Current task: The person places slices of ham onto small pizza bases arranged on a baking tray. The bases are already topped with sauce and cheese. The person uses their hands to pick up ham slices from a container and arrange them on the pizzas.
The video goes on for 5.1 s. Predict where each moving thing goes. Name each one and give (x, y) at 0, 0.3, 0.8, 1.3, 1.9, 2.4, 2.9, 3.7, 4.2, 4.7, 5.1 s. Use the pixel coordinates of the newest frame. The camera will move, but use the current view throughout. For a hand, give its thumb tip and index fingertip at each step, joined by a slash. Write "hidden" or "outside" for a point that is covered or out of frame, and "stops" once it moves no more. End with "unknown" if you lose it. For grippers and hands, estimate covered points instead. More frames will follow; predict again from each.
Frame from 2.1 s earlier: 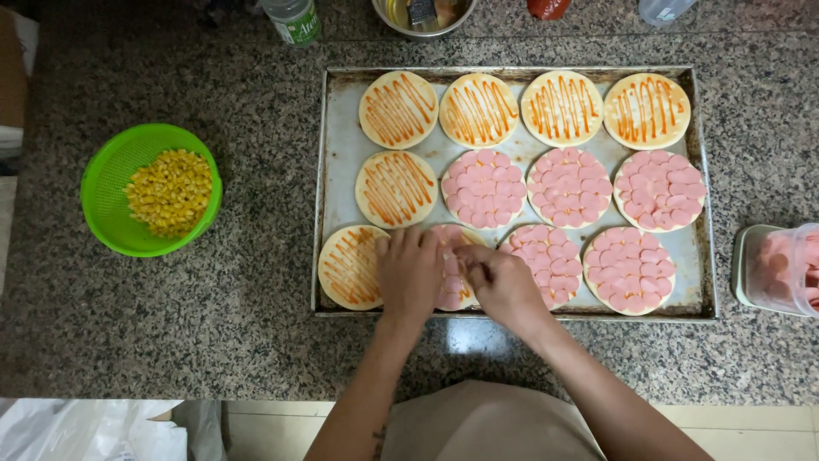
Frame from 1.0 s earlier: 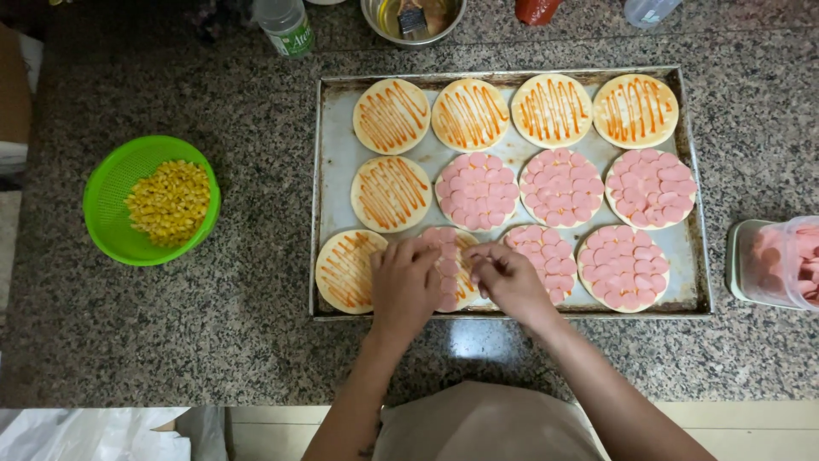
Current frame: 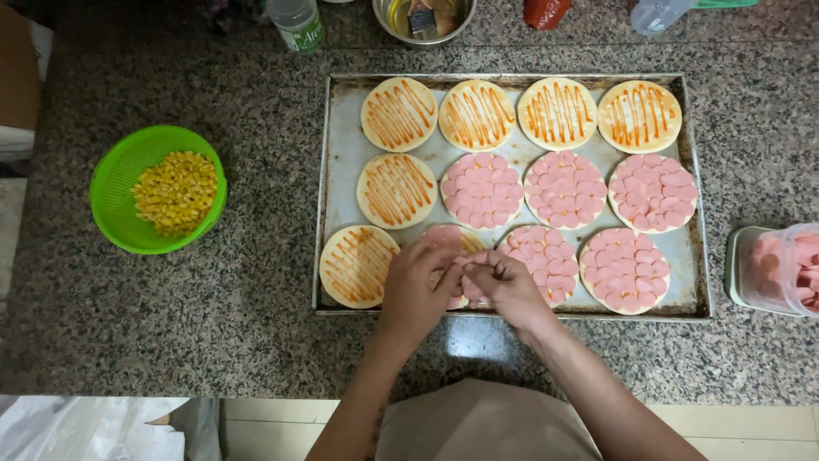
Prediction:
handful of pink ham slices: (471, 277) (473, 278) (478, 279) (491, 272) (483, 275) (468, 286) (487, 280) (475, 276) (479, 276) (486, 279) (479, 285)
left hand: (459, 267)/(458, 256) (460, 267)/(464, 255) (469, 273)/(461, 275) (442, 269)/(443, 267) (436, 264)/(426, 269) (445, 278)/(437, 272) (439, 281)/(432, 280) (411, 255)/(405, 255) (430, 256)/(420, 261) (476, 283)/(470, 276) (464, 277)/(459, 276)
right hand: (468, 269)/(462, 259) (472, 265)/(462, 263) (466, 258)/(465, 264) (489, 249)/(487, 258) (476, 261)/(475, 263) (466, 277)/(452, 273) (485, 274)/(476, 255) (474, 271)/(463, 254) (473, 269)/(471, 253) (494, 248)/(478, 238) (474, 269)/(459, 253)

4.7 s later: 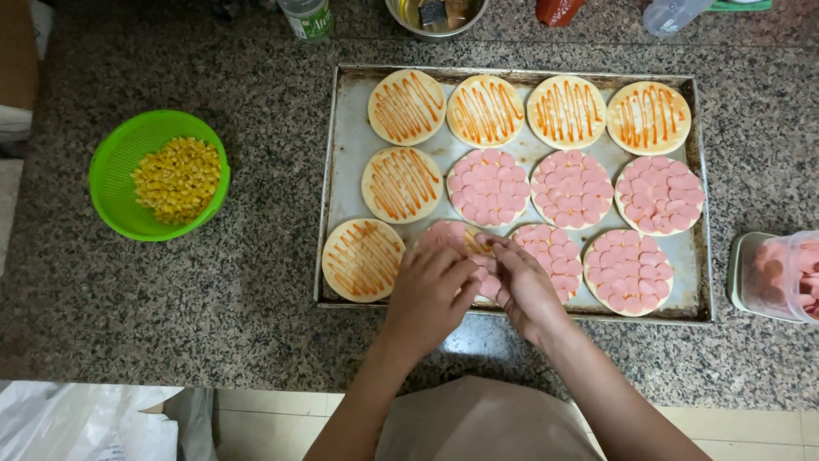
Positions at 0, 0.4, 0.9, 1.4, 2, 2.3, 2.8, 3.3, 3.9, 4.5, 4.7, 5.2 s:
handful of pink ham slices: (489, 277) (482, 283) (476, 278) (477, 279) (488, 273) (486, 274) (497, 273) (520, 267) (518, 270) (526, 268) (532, 268) (537, 265)
left hand: (480, 281)/(475, 273) (468, 274)/(463, 273) (468, 274)/(463, 268) (461, 278)/(455, 281) (432, 268)/(424, 264) (429, 266)/(419, 269) (489, 262)/(483, 260) (474, 235)/(466, 236) (470, 231)/(461, 235) (477, 243)/(471, 239) (492, 251)/(484, 249) (484, 248)/(472, 250)
right hand: (498, 246)/(482, 235) (478, 266)/(463, 250) (472, 265)/(465, 260) (470, 257)/(465, 259) (487, 253)/(484, 257) (480, 259)/(480, 259) (498, 255)/(490, 257) (526, 254)/(517, 252) (514, 254)/(508, 249) (534, 245)/(519, 249) (540, 245)/(527, 248) (562, 228)/(534, 233)

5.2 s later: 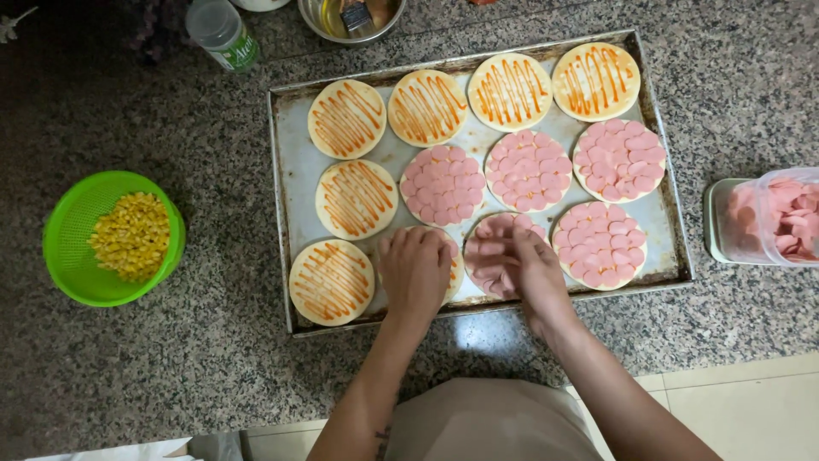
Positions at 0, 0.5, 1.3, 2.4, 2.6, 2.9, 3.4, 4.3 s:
handful of pink ham slices: (499, 260) (491, 266) (484, 269) (504, 255) (504, 255) (502, 257) (494, 261) (479, 268)
left hand: (449, 248)/(437, 253) (486, 274)/(480, 268) (481, 270)/(473, 262) (455, 268)/(452, 267) (458, 261)/(450, 260) (456, 256)/(447, 262) (457, 259)/(443, 266) (472, 264)/(464, 269)
right hand: (516, 218)/(492, 227) (509, 219)/(479, 223) (481, 250)/(475, 241) (504, 246)/(496, 230) (503, 247)/(499, 226) (500, 245)/(497, 241) (497, 248)/(486, 242) (481, 257)/(472, 257)

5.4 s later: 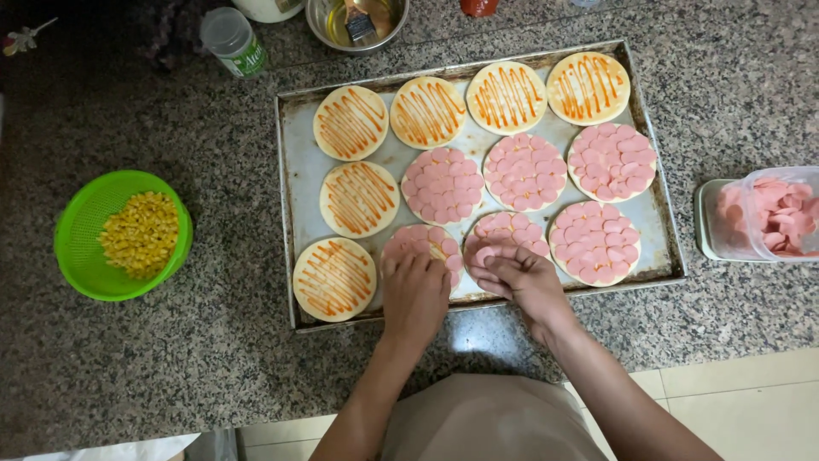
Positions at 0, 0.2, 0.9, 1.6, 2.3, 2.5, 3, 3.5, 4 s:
handful of pink ham slices: (484, 257) (482, 257) (469, 274) (483, 262) (479, 268) (478, 268) (460, 269) hidden hidden
left hand: (451, 269)/(441, 276) (455, 273)/(441, 275) (456, 264)/(452, 268) (442, 298)/(439, 297) (439, 285)/(429, 289) (437, 289)/(433, 287) (441, 276)/(442, 266) (418, 248)/(413, 248) (434, 246)/(425, 248)
right hand: (483, 259)/(482, 251) (483, 257)/(481, 250) (469, 267)/(458, 267) (480, 256)/(478, 256) (478, 258)/(473, 257) (479, 260)/(473, 257) (469, 266)/(456, 258) (477, 252)/(467, 252) (482, 250)/(472, 255)

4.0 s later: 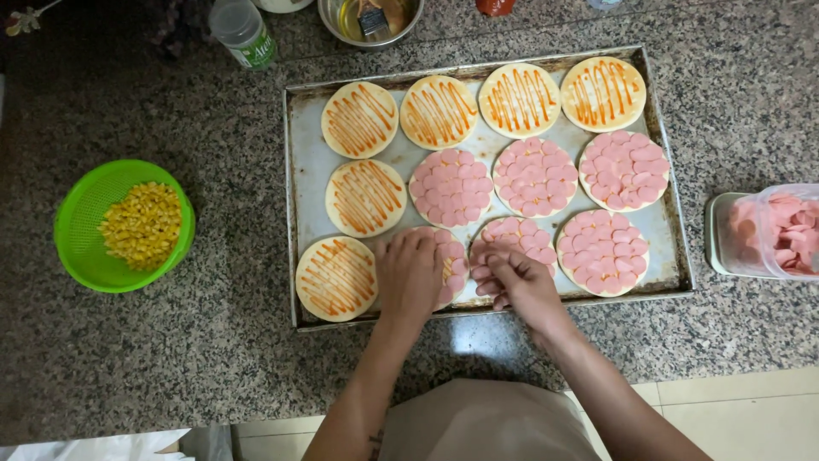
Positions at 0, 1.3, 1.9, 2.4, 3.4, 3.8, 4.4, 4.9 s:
handful of pink ham slices: hidden hidden (788, 226) (734, 236) (502, 270) stops
left hand: (442, 250)/(433, 252) (633, 260)/(633, 254) (732, 269)/(730, 259) (776, 258)/(773, 248) (476, 251)/(482, 248) (476, 266)/(484, 264) (428, 269)/(424, 269) (440, 260)/(437, 270)
right hand: (491, 257)/(481, 261) (816, 227)/(808, 222) (789, 213)/(778, 214) (756, 223)/(722, 221) (500, 249)/(488, 244) (488, 265)/(485, 257) (496, 263)/(493, 256) (498, 265)/(492, 255)

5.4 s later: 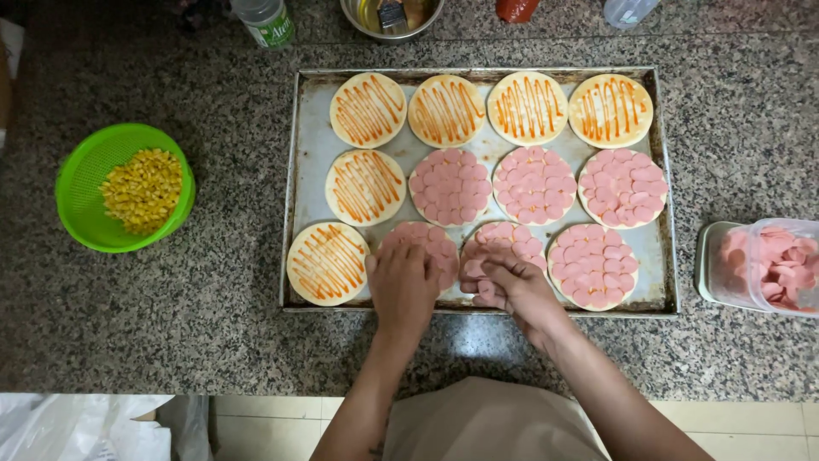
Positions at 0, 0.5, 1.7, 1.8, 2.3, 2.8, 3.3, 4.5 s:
handful of pink ham slices: (481, 278) (477, 288) (489, 284) (487, 283) (513, 285) (606, 314) (507, 293) (418, 192)
left hand: (433, 255)/(424, 263) (462, 272)/(457, 275) (375, 275)/(370, 273) (355, 264)/(353, 270) (440, 264)/(436, 255) (615, 321)/(619, 297) (509, 288)/(511, 281) (368, 159)/(361, 162)
right hand: (482, 263)/(474, 259) (470, 270)/(461, 266) (487, 273)/(478, 266) (482, 274)/(476, 268) (512, 282)/(501, 260) (616, 295)/(594, 273) (505, 290)/(504, 283) (411, 192)/(408, 178)

